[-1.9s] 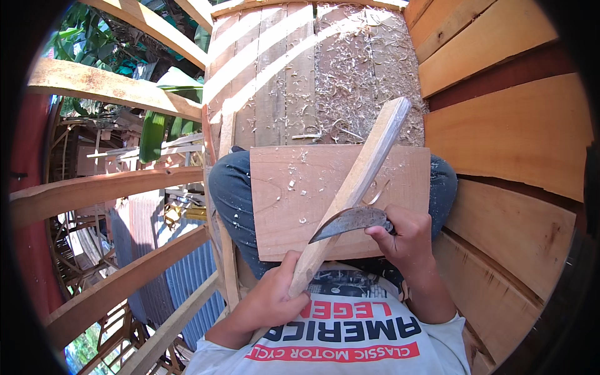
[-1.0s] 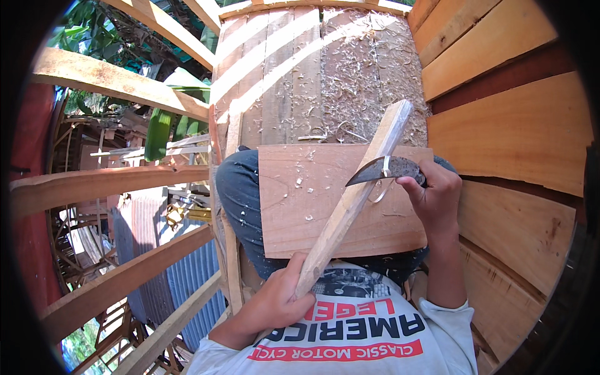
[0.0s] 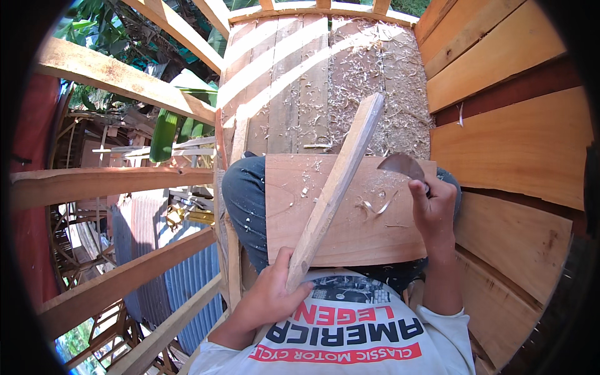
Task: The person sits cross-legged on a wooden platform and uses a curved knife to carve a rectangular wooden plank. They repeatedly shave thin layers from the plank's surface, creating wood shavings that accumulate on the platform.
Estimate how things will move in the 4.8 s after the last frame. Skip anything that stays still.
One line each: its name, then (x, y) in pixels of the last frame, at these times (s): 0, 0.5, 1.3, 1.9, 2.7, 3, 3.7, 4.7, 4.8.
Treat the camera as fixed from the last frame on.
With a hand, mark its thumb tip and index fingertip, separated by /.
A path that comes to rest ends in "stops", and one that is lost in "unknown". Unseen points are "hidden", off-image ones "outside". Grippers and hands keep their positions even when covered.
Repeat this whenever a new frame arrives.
pale wooden plank with holes: (328, 202) (348, 209) (347, 202) (350, 210) (356, 212) (351, 213) (323, 206) (343, 199) (343, 199)
curved carving knife: (409, 168) (389, 186) (370, 221) (417, 159) (402, 201) (413, 174) (396, 106) (396, 168) (400, 164)
left hand: (307, 286)/(299, 258) (324, 286)/(308, 258) (327, 279)/(300, 251) (326, 287)/(304, 254) (335, 290)/(306, 254) (332, 292)/(302, 254) (320, 291)/(291, 258) (329, 277)/(297, 242) (329, 278)/(298, 243)
right hand: (407, 181)/(421, 192) (386, 198)/(412, 204) (372, 228)/(397, 230) (420, 168)/(432, 178) (400, 211)/(427, 215) (411, 184)/(433, 191) (404, 122)/(426, 145) (395, 183)/(420, 190) (399, 176)/(424, 186)

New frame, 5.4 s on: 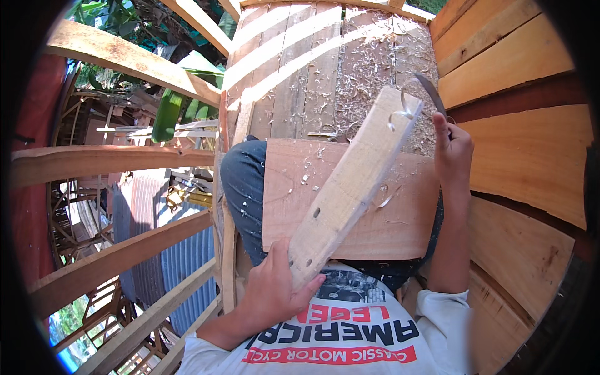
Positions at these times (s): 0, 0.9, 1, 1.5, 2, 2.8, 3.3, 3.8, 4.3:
pale wooden plank with holes: (341, 198) (351, 189) (350, 193) (357, 193) (332, 181) (345, 188) (326, 180) (342, 187) (371, 224)
curved carving knife: (435, 97) (379, 182) (382, 179) (413, 140) (393, 172) (396, 143) (423, 155) (384, 163) (489, 99)
left hand: (322, 280)/(292, 243) (322, 275)/(322, 244) (320, 276)/(321, 244) (321, 278)/(325, 248) (285, 264)/(315, 250) (295, 281)/(322, 261) (278, 261)/(311, 250) (299, 276)/(323, 257) (312, 296)/(328, 273)
right hand: (436, 112)/(448, 143) (374, 196)/(408, 197) (377, 191)/(411, 194) (411, 149)/(435, 166) (391, 183)/(413, 192) (389, 158)/(421, 166) (422, 166)/(431, 185) (378, 178)/(410, 179) (479, 107)/(471, 140)

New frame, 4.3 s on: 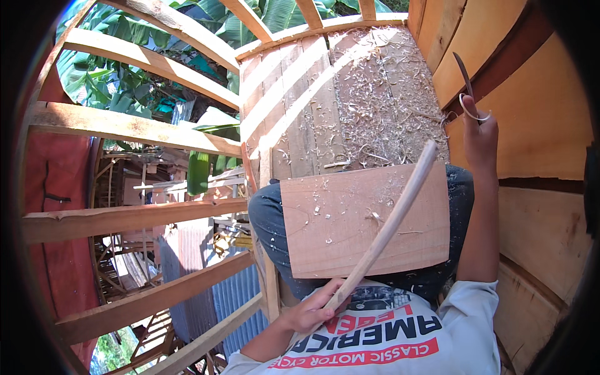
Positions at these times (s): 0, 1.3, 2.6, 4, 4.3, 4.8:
pale wooden plank with holes: (382, 239) (336, 127) (352, 208) (384, 169) (370, 145) (369, 142)
curved carving knife: (467, 82) (433, 193) (411, 222) (451, 164) (369, 229) (373, 226)
left hand: (332, 310)/(353, 290) (358, 140)/(349, 114) (339, 226)/(343, 188) (325, 283)/(315, 262) (334, 270)/(318, 249) (333, 274)/(313, 253)
right hand: (458, 96)/(465, 131) (408, 226)/(416, 226) (426, 177)/(407, 179) (459, 169)/(429, 189) (370, 240)/(396, 239) (375, 238)/(405, 238)

